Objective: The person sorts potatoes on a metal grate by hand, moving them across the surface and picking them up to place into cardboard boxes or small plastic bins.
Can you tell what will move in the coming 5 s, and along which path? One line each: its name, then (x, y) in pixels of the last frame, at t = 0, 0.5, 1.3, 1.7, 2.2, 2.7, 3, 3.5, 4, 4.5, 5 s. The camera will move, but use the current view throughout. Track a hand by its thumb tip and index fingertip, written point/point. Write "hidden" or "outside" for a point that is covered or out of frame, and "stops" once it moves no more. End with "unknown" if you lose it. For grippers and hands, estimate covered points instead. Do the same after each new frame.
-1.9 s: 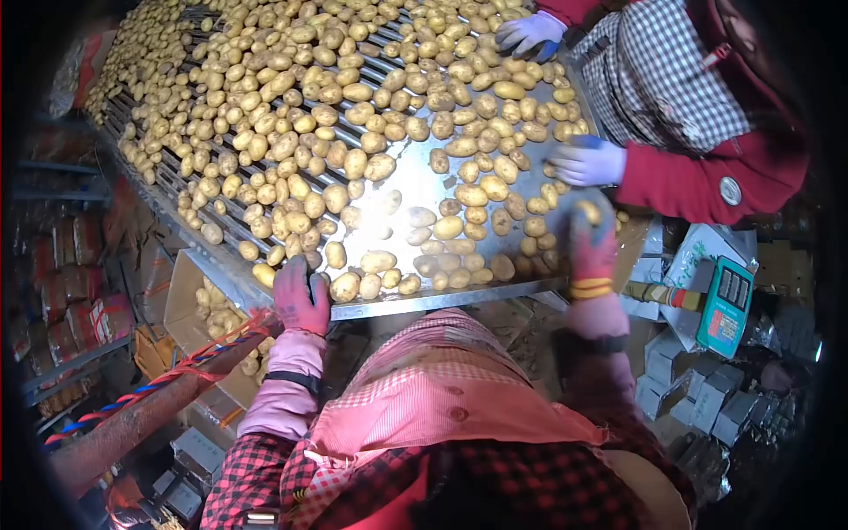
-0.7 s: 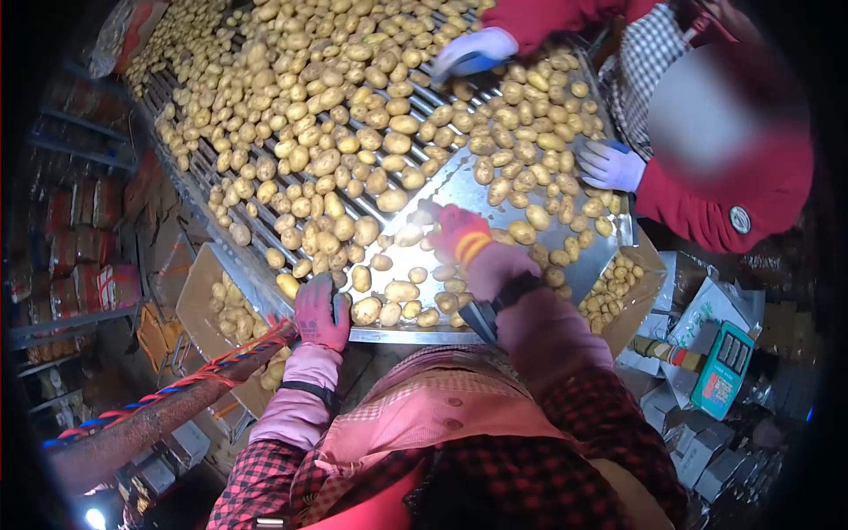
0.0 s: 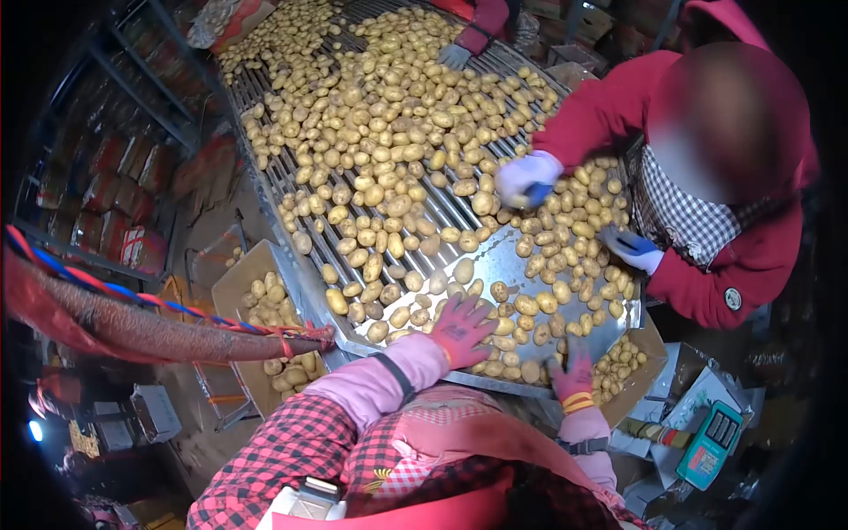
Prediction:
oval yellow potato: hidden hidden hidden hidden hidden hidden hidden hidden hidden (414, 278) (379, 341)
left hand: (483, 346)/(490, 316) (377, 312)/(354, 283) (377, 307)/(352, 273) (372, 306)/(353, 283) (376, 322)/(358, 287) (372, 308)/(359, 283) (374, 310)/(361, 287) (381, 319)/(378, 292) (379, 317)/(366, 286) (392, 320)/(372, 285) (392, 355)/(382, 307)
right hand: (551, 366)/(573, 342) (504, 303)/(517, 259) (366, 101)/(365, 76) (338, 96)/(336, 84) (371, 150)/(365, 142) (458, 220)/(450, 208) (471, 244)/(467, 227) (330, 308)/(321, 275) (378, 211)/(373, 193) (401, 287)/(410, 262) (429, 314)/(428, 301)

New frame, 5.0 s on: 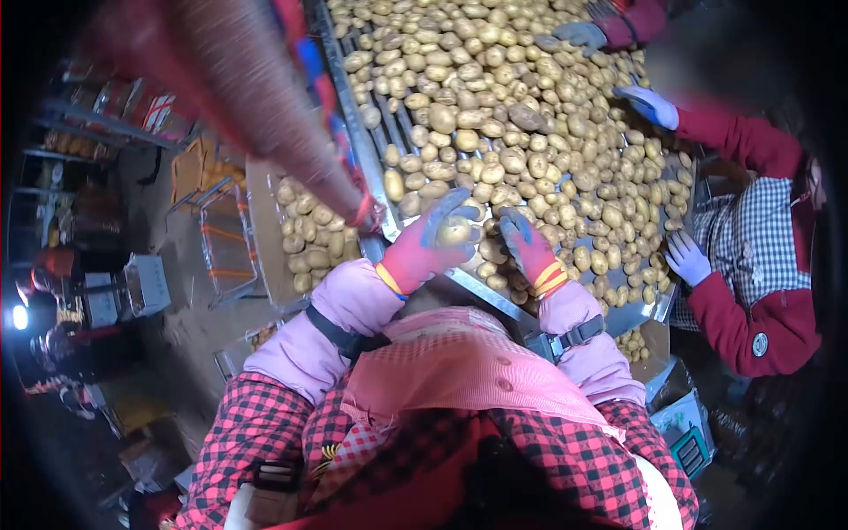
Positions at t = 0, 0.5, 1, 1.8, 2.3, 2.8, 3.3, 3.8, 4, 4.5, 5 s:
oval yellow potato: (454, 235) (312, 308) hidden hidden hidden hidden hidden hidden hidden hidden hidden
oval tan potato: hidden hidden hidden hidden hidden hidden hidden (508, 244) (495, 253) (468, 271) (320, 287)
small oval yellow potato: hidden hidden hidden hidden hidden hidden hidden (557, 211) (562, 206) (586, 256) hidden
left hand: (468, 254)/(465, 199) (311, 302)/(315, 279) (310, 250)/(323, 238) (526, 225)/(533, 195) (470, 229)/(483, 202) (468, 237)/(476, 202) (469, 235)/(477, 200) (506, 221)/(526, 234) (492, 227)/(510, 237) (443, 238)/(474, 246) (332, 291)/(336, 272)
right hand: (501, 225)/(499, 213) (479, 256)/(477, 243) (512, 323)/(519, 307) (555, 276)/(535, 267) (630, 352)/(621, 340) (519, 210)/(536, 194) (608, 274)/(626, 256) (558, 220)/(569, 203) (564, 217)/(568, 194) (604, 256)/(591, 240) (609, 320)/(600, 306)

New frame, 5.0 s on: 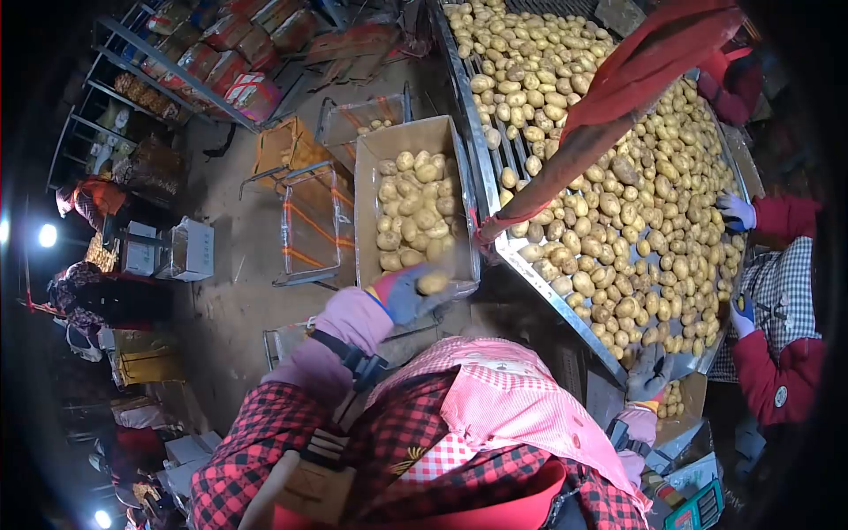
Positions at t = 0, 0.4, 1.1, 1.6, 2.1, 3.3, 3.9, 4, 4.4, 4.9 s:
smooth oval yellow potato: hidden hidden hidden hidden hidden (684, 414) (613, 470) (581, 480) (510, 506) (516, 517)
left hand: (445, 288)/(451, 271) (365, 164)/(387, 155) (523, 269)/(531, 281) (555, 257)/(557, 255) (592, 241)/(593, 218) (630, 280)/(626, 283) (609, 290)/(604, 296) (609, 313)/(605, 320) (607, 370)/(605, 364) (650, 396)/(646, 395)
right hand: (667, 362)/(660, 349) (652, 363)/(649, 353) (613, 264)/(628, 238) (667, 244)/(673, 230) (611, 328)/(618, 312) (692, 408)/(690, 396) (623, 471)/(620, 466) (598, 484)/(594, 477) (513, 499)/(511, 499) (529, 515)/(532, 513)

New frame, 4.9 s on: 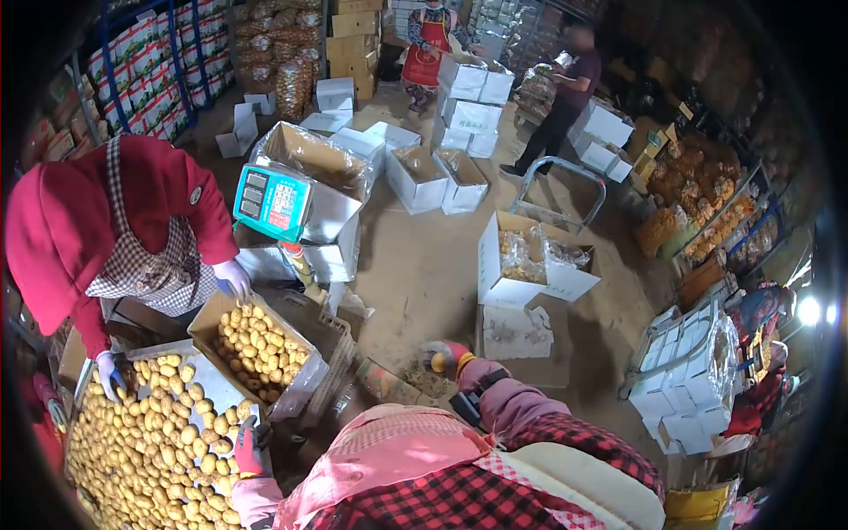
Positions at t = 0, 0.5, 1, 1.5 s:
smooth oval yellow potato: (437, 362) (423, 395) (442, 407) (406, 363)
left hand: (244, 428)/(250, 417) (225, 445)/(234, 438) (233, 453)/(243, 448) (236, 456)/(243, 449)
right hand: (425, 355)/(421, 354) (419, 403)/(408, 382) (429, 400)/(426, 390) (394, 348)/(386, 352)

